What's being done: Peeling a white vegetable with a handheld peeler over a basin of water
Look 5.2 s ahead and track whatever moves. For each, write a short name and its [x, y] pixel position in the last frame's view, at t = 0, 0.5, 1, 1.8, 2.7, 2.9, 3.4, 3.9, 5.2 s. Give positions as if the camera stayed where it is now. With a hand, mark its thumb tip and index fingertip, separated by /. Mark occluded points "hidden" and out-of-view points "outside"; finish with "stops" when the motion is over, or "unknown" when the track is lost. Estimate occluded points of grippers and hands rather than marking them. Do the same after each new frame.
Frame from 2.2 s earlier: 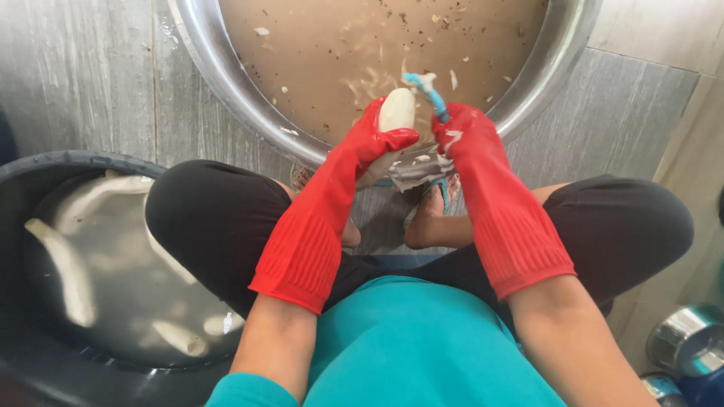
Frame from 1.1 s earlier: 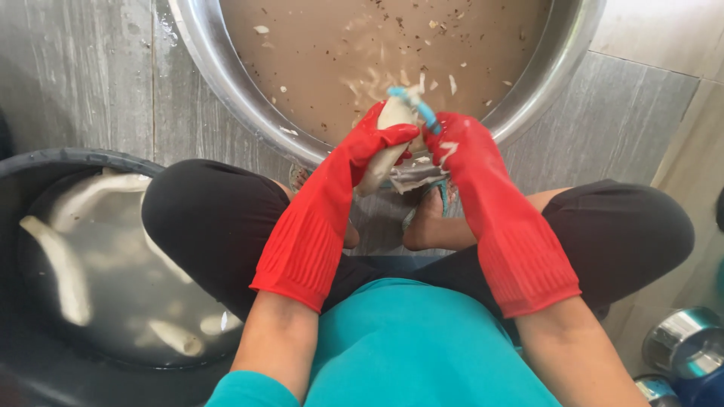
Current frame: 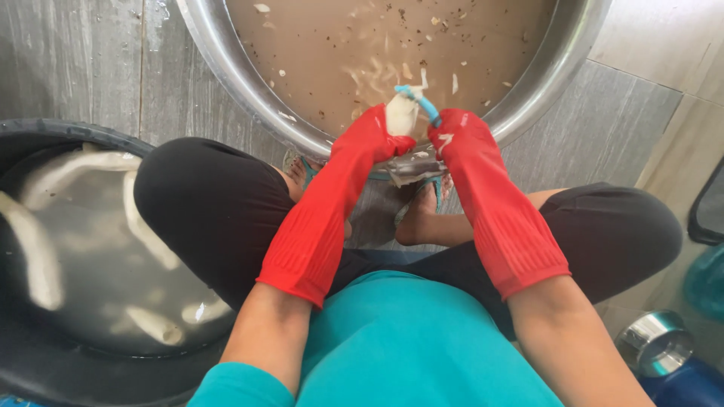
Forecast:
white root vegetable: [399, 119] [404, 123] [394, 119] [396, 123] [385, 113] [386, 123] [378, 116] [380, 113] [385, 118]
blue handheld peeler: [428, 107] [416, 128] [437, 88] [436, 50] [431, 86] [433, 80] [402, 99] [402, 99] [410, 102]
left hand: [413, 146]/[402, 126] [414, 138]/[397, 121] [390, 142]/[382, 117] [402, 80]/[409, 101] [398, 102]/[381, 91] [387, 93]/[383, 98] [372, 92]/[388, 99] [366, 84]/[396, 112] [392, 102]/[386, 106]
right hand: [434, 133]/[439, 140] [421, 151]/[426, 152] [423, 108]/[423, 112] [422, 58]/[419, 58] [424, 108]/[426, 112] [423, 103]/[426, 113] [401, 122]/[407, 120] [405, 121]/[410, 122] [417, 125]/[419, 126]

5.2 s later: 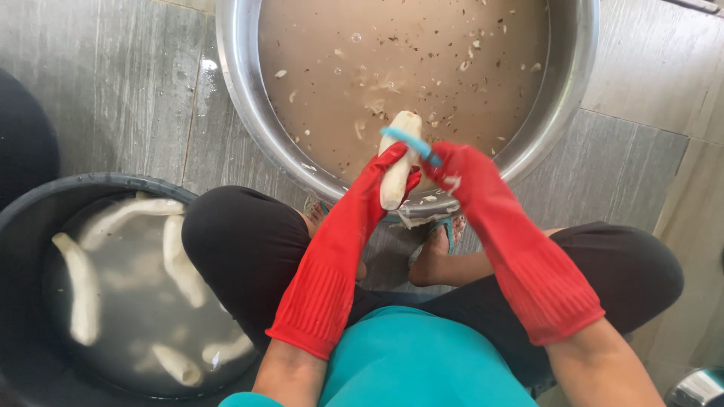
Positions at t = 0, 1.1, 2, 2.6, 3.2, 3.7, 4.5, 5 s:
white root vegetable: [397, 161] [397, 157] [398, 161] [378, 161] [387, 152] [397, 146] [399, 165] [397, 158]
blue handheld peeler: [419, 146] [430, 123] [429, 129] [427, 146] [417, 122] [440, 120] [449, 116] [438, 123]
left hand: [402, 146]/[397, 150] [406, 153]/[389, 151] [407, 154]/[389, 150] [388, 152]/[367, 152] [397, 147]/[381, 142] [405, 150]/[386, 137] [391, 150]/[408, 170] [391, 142]/[408, 159]
right hand: [426, 165]/[428, 167] [439, 163]/[434, 160] [429, 155]/[432, 163] [430, 161]/[433, 149] [414, 156]/[419, 133] [432, 137]/[430, 149] [436, 122]/[434, 139] [436, 141]/[444, 139]

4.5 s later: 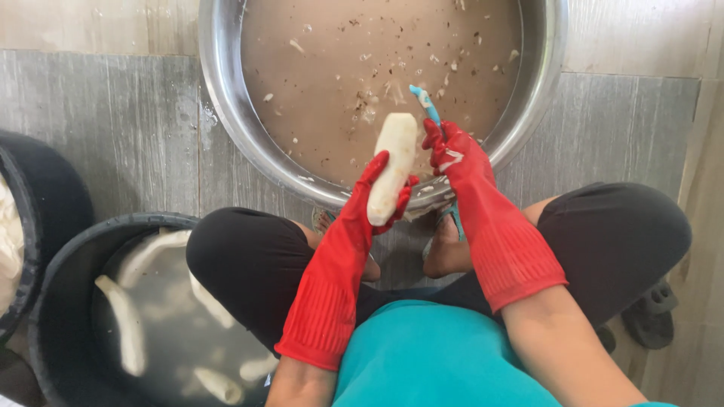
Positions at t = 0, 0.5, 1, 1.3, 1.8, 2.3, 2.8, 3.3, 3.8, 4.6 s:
white root vegetable: [393, 167] [389, 161] [399, 167] [399, 165] [395, 162] [390, 158] [399, 160] [395, 154] [339, 149] [384, 153]
blue handheld peeler: [431, 112] [422, 120] [426, 134] [412, 152] [432, 123] [411, 157] [450, 99] [435, 94] [464, 107] [400, 137]
left hand: [381, 154]/[403, 171] [379, 147]/[400, 160] [393, 151]/[409, 171] [390, 148]/[408, 156] [379, 147]/[403, 159] [375, 148]/[405, 148] [379, 147]/[419, 168] [404, 153]/[399, 150] [345, 138]/[343, 137] [400, 184]/[387, 165]
right hand: [419, 120]/[422, 137] [423, 138]/[432, 135] [421, 158]/[427, 156] [419, 177]/[418, 174] [435, 146]/[437, 151] [421, 179]/[421, 182] [430, 118]/[436, 124] [418, 110]/[422, 108] [452, 130]/[464, 122] [405, 153]/[414, 150]

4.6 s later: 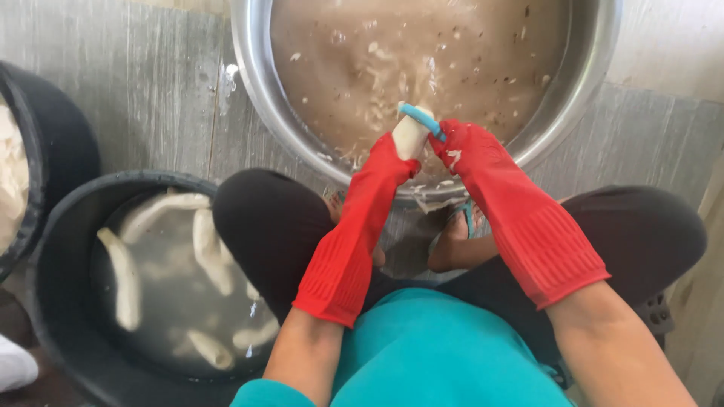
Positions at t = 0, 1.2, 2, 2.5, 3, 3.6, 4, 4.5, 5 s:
white root vegetable: [409, 137] [413, 133] [415, 124] [413, 124] [414, 120] [414, 123] [408, 112] [448, 149] [425, 153]
blue handheld peeler: [428, 122] [441, 119] [464, 115] [453, 100] [437, 112] [456, 107] [443, 106] [435, 108] [444, 78]
left hand: [422, 170]/[410, 149] [422, 154]/[407, 143] [420, 150]/[405, 120] [420, 149]/[412, 125] [417, 142]/[411, 111] [416, 145]/[411, 112] [420, 138]/[407, 102] [453, 152]/[459, 114] [399, 109]/[368, 95]
right hand: [430, 139]/[440, 138] [439, 137]/[440, 146] [454, 133]/[454, 142] [436, 111]/[435, 119] [436, 129]/[437, 141] [449, 131]/[449, 140] [430, 133]/[439, 139] [429, 127]/[421, 132] [413, 87]/[404, 92]

